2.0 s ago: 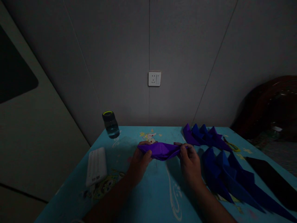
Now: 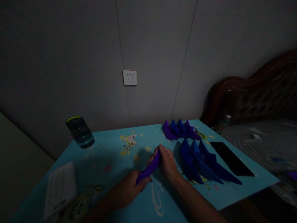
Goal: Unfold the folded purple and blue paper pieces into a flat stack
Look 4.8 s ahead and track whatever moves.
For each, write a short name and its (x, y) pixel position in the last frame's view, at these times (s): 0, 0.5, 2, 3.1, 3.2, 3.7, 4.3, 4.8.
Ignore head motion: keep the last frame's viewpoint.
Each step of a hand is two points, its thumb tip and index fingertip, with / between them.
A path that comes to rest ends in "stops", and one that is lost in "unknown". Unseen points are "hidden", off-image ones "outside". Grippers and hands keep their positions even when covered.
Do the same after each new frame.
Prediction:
purple origami paper: (150, 167) (148, 160) (151, 145) (138, 162) (138, 161) (128, 153) (168, 163) (177, 162)
left hand: (149, 178)/(148, 181) (149, 169)/(150, 177) (147, 166)/(150, 174) (141, 160)/(142, 151) (140, 159)/(141, 151) (134, 155)/(131, 146) (144, 167)/(148, 163) (144, 164)/(147, 167)
right hand: (159, 145)/(153, 153) (156, 145)/(150, 150) (151, 149)/(147, 158) (144, 155)/(140, 161) (145, 154)/(141, 156) (131, 182)/(132, 170) (178, 182)/(175, 179) (184, 183)/(183, 174)

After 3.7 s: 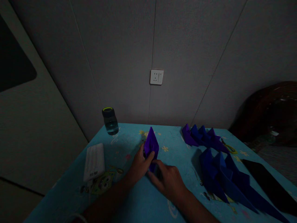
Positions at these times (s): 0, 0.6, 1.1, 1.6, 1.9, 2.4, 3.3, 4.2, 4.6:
purple origami paper: (151, 147) (189, 168) (200, 169) (201, 170) (201, 170) (201, 170) (201, 170) (164, 143) (152, 142)
left hand: (153, 151)/(150, 142) (162, 164)/(165, 162) (162, 162)/(164, 166) (156, 173)/(151, 176) (144, 181)/(142, 186) (144, 179)/(141, 185) (145, 181)/(142, 187) (159, 148)/(159, 137) (145, 143)/(145, 138)
right hand: (149, 174)/(150, 164) (196, 191)/(192, 187) (204, 193)/(202, 184) (163, 184)/(164, 195) (163, 187)/(162, 193) (159, 191)/(155, 183) (184, 190)/(179, 180) (165, 165)/(158, 163) (159, 155)/(155, 150)

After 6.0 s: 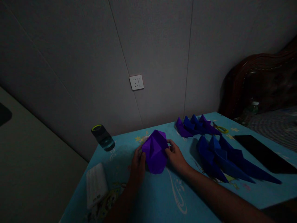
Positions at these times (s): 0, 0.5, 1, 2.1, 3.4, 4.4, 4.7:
purple origami paper: (155, 152) (150, 159) (150, 156) (149, 155) (151, 143) (149, 177) (152, 182)
left hand: (145, 152)/(144, 145) (146, 152)/(144, 145) (145, 153)/(146, 145) (146, 152)/(142, 145) (124, 145)/(122, 137) outside/(161, 208) (147, 164)/(146, 153)
right hand: (163, 149)/(162, 144) (156, 156)/(152, 152) (159, 153)/(154, 150) (159, 155)/(153, 149) (176, 132)/(174, 132) (157, 175)/(155, 158) (157, 193)/(151, 172)

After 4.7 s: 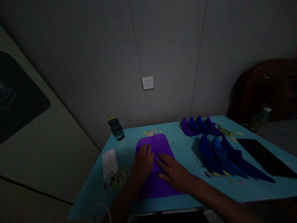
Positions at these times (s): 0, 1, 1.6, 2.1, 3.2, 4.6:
purple origami paper: (155, 166) (154, 166) (158, 168) (153, 157) (156, 170) (156, 170)
dark blue origami paper: (208, 155) (208, 155) (208, 155) (205, 150) (158, 148) hidden
left hand: (152, 153)/(152, 145) (169, 146)/(169, 139) (168, 146)/(169, 139) (168, 149)/(169, 142) (156, 149)/(154, 144) (149, 139)/(157, 141)
right hand: (159, 176)/(155, 160) (160, 196)/(151, 177) (146, 218)/(139, 212) (211, 164)/(211, 162) (165, 147)/(161, 143) unknown

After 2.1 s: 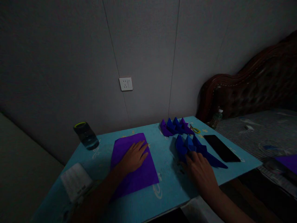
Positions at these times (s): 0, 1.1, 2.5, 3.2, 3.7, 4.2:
purple origami paper: (132, 164) (147, 156) stops
dark blue origami paper: (181, 149) (137, 153) hidden (147, 147) (143, 137) (123, 147)
left hand: (148, 153)/(149, 145) (136, 154)/(133, 149) (127, 145)/(136, 145) (127, 144)/(130, 145) (119, 141)/(122, 143) (91, 157)/(94, 157)
right hand: (186, 161)/(186, 160) (145, 151)/(141, 147) unknown

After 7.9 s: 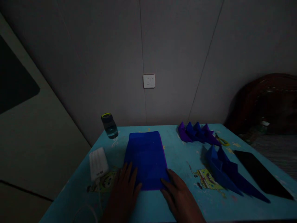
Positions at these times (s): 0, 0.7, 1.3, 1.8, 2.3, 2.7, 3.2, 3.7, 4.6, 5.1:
lighter blue origami paper: (219, 169) (209, 164) (157, 174) (163, 172) (162, 171) (162, 176) (158, 179) (159, 178) (165, 173) (169, 174)
left hand: (138, 183)/(137, 169) (161, 187)/(164, 173) (150, 172)/(149, 158) (161, 184)/(162, 167) (154, 174)/(157, 163) (151, 173)/(158, 166) (150, 177)/(156, 167) (154, 178)/(161, 168) (158, 170)/(162, 171) (156, 169)/(157, 173)
right hand: (165, 190)/(161, 179) (207, 178)/(208, 177) (166, 184)/(157, 178) (160, 180)/(156, 168) (164, 172)/(164, 165) (168, 174)/(164, 170) (168, 184)/(160, 182) (169, 185)/(161, 181) (173, 180)/(169, 172) (175, 172)/(176, 161)

